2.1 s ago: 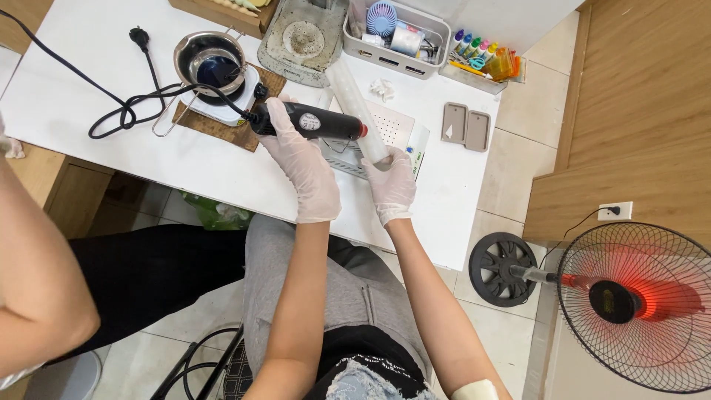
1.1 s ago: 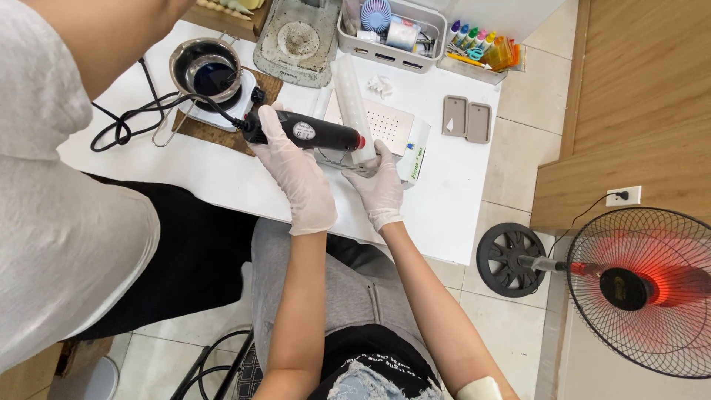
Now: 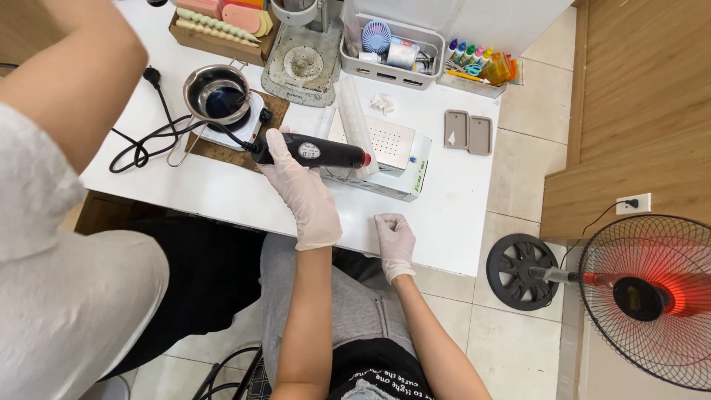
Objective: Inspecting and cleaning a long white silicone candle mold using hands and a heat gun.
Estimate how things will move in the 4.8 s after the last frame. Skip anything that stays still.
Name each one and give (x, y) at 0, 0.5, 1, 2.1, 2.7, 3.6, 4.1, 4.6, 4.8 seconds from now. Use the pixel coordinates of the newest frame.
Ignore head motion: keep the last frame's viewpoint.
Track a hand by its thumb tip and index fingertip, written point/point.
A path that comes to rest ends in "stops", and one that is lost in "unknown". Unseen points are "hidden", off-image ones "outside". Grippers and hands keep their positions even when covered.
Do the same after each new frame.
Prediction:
black heat gun with red nozzle: (313, 151) (310, 148) (308, 141) (293, 149) (255, 117) (257, 159) (257, 167) (267, 181) (271, 182)
crumpled white tissue: (382, 103) (382, 103) (382, 103) (382, 103) (382, 103) (371, 100) (380, 110) (401, 94) (419, 92)
left hand: (269, 137)/(275, 132) (267, 131)/(265, 128) (265, 125)/(264, 123) (248, 137)/(241, 138) (213, 112)/(214, 119) (211, 149)/(217, 161) (201, 166)/(223, 174) (228, 173)/(223, 194) (193, 159)/(175, 173)
right hand: (377, 218)/(380, 221) (380, 212)/(379, 217) (380, 213)/(378, 218) (374, 183)/(399, 167) (401, 131)/(404, 124) (369, 95)/(366, 75) (369, 96)/(375, 92) (388, 79)/(396, 80) (404, 76)/(411, 78)

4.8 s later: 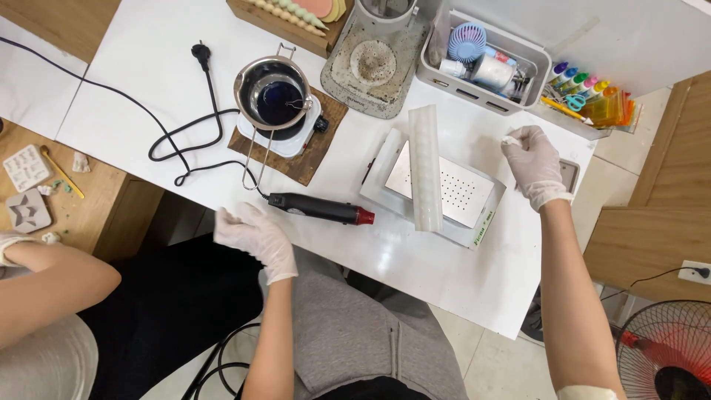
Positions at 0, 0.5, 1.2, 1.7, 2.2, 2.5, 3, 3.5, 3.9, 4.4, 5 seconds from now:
long white silicone candle mold: (425, 169) (425, 169) (425, 169) (425, 169) (425, 169) (422, 171) (423, 186) (421, 181) (416, 190) (415, 188) (405, 197)
crumpled white tissue: (511, 141) (525, 175) (523, 232) (518, 245) (510, 245) (495, 215) (435, 149) (428, 162) (422, 173) (422, 180) (421, 187)
steel melting pot with wire handle: (272, 94) (278, 99) (400, 2) (425, 9) (473, 60) stops
left hand: (248, 200)/(228, 207) (264, 160)/(292, 178) (341, 60)/(369, 98) (372, 40)/(392, 75) (327, 131)/(371, 150) (417, 210)/(425, 218) (405, 211)/(429, 221) (400, 221)/(416, 214) (405, 224)/(423, 226) (401, 223)/(428, 229) (397, 219)/(419, 217)
right hand: (505, 141)/(512, 142) (524, 185)/(531, 182) (528, 247)/(533, 244) (519, 260)/(525, 253) (511, 259)/(516, 254) (506, 231)/(509, 213) (449, 169)/(436, 152) (420, 248)/(409, 233) (439, 198)/(431, 181) (421, 285)/(413, 271) (435, 204)/(432, 191)

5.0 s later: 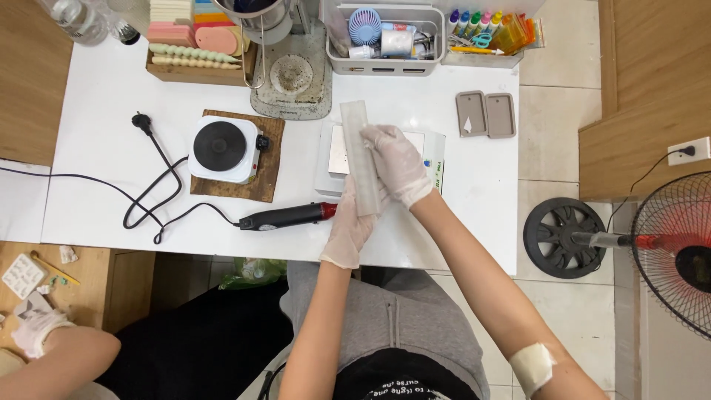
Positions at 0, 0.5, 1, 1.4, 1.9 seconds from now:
long white silicone candle mold: (361, 158) (366, 141) (365, 153) (369, 154) (368, 159)
crumpled white tissue: (368, 141) (376, 120) (386, 96) (378, 98) (378, 111)
right hand: (367, 143)/(362, 132) (372, 212)/(359, 199) (389, 95)/(381, 80) (382, 105)/(372, 92) (383, 112)/(373, 102)

